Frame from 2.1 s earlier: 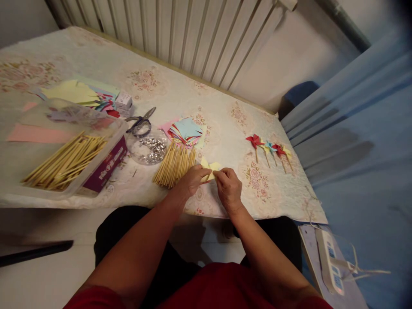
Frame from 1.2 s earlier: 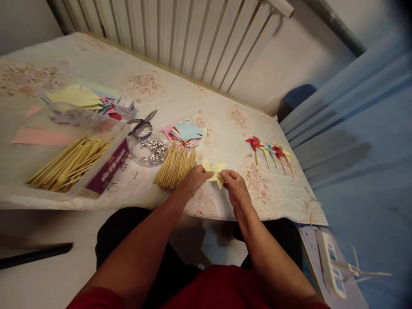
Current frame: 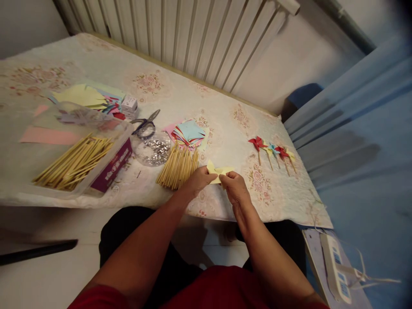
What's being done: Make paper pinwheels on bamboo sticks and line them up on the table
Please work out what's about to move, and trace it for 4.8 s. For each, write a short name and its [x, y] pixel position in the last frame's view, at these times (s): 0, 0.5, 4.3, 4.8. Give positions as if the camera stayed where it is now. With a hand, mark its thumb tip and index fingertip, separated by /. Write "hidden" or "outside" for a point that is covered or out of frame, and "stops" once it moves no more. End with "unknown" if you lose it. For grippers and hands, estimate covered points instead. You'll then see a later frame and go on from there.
yellow paper pinwheel: [218, 173] [199, 154] hidden hidden
left hand: [219, 176]/[222, 173] [200, 157]/[203, 152] unknown
right hand: [220, 176]/[223, 180] [223, 174]/[223, 178] [149, 144]/[148, 145] [181, 129]/[177, 130]

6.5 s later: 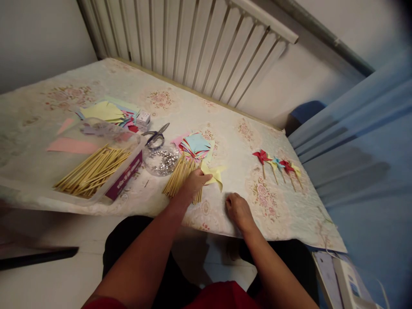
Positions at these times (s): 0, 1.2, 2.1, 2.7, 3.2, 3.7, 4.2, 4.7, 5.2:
right hand: [229, 200]/[227, 203] [220, 179]/[219, 181] [219, 180]/[219, 182] stops

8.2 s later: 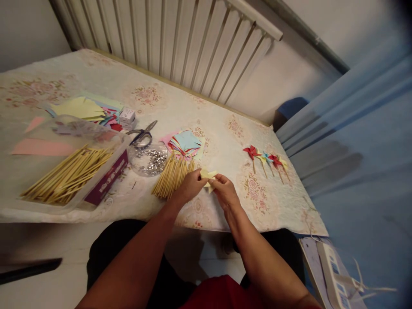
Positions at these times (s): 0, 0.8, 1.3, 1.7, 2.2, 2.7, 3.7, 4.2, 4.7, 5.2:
yellow paper pinwheel: [209, 178] [210, 179] [211, 179] [211, 180] [210, 183] [225, 200] [254, 209] stops
left hand: [207, 178]/[207, 180] [209, 180]/[208, 177] [210, 181]/[211, 178] [212, 182]/[213, 178] [212, 183]/[213, 181] [217, 208]/[214, 209] [195, 198]/[197, 200] [181, 178]/[179, 177] [181, 176]/[179, 172] [215, 192]/[216, 190]
right hand: [210, 180]/[211, 176] [209, 179]/[209, 179] [210, 179]/[210, 180] [211, 180]/[211, 179] [211, 184]/[212, 182] [229, 200]/[229, 199] [258, 210]/[255, 205] stops

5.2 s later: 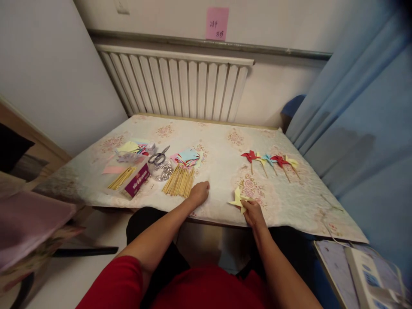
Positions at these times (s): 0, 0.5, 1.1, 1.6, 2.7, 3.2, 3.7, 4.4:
bamboo stick: hidden [212, 187] [217, 198] [210, 207] [208, 205] [208, 203] [209, 198] [209, 198]
left hand: [205, 189]/[208, 188] [213, 197]/[214, 199] [222, 191]/[223, 194] [215, 197]/[218, 192] [211, 195]/[213, 199] [211, 196]/[213, 198] stops

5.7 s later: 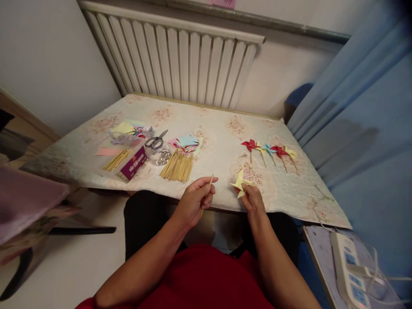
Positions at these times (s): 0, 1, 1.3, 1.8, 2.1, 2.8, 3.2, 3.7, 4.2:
yellow paper pinwheel: [240, 183] [217, 199] [217, 197] [219, 197] [220, 198] [219, 197] [218, 197] [218, 196] [214, 188]
bamboo stick: [210, 184] [218, 187] [219, 186] [221, 186] [221, 186] hidden hidden hidden hidden
left hand: [213, 185]/[217, 180] [219, 195]/[215, 190] [220, 197]/[216, 191] [219, 199]/[216, 190] [220, 198]/[216, 190] [219, 194]/[217, 192] [218, 195]/[216, 195] [217, 195]/[217, 197] [219, 195]/[218, 193]
right hand: [241, 183]/[243, 181] [221, 197]/[221, 200] [222, 196]/[221, 196] [225, 194]/[222, 195] [224, 195]/[223, 195] [223, 194]/[224, 196] [224, 195]/[224, 198] [222, 194]/[225, 196] [220, 190]/[223, 185]

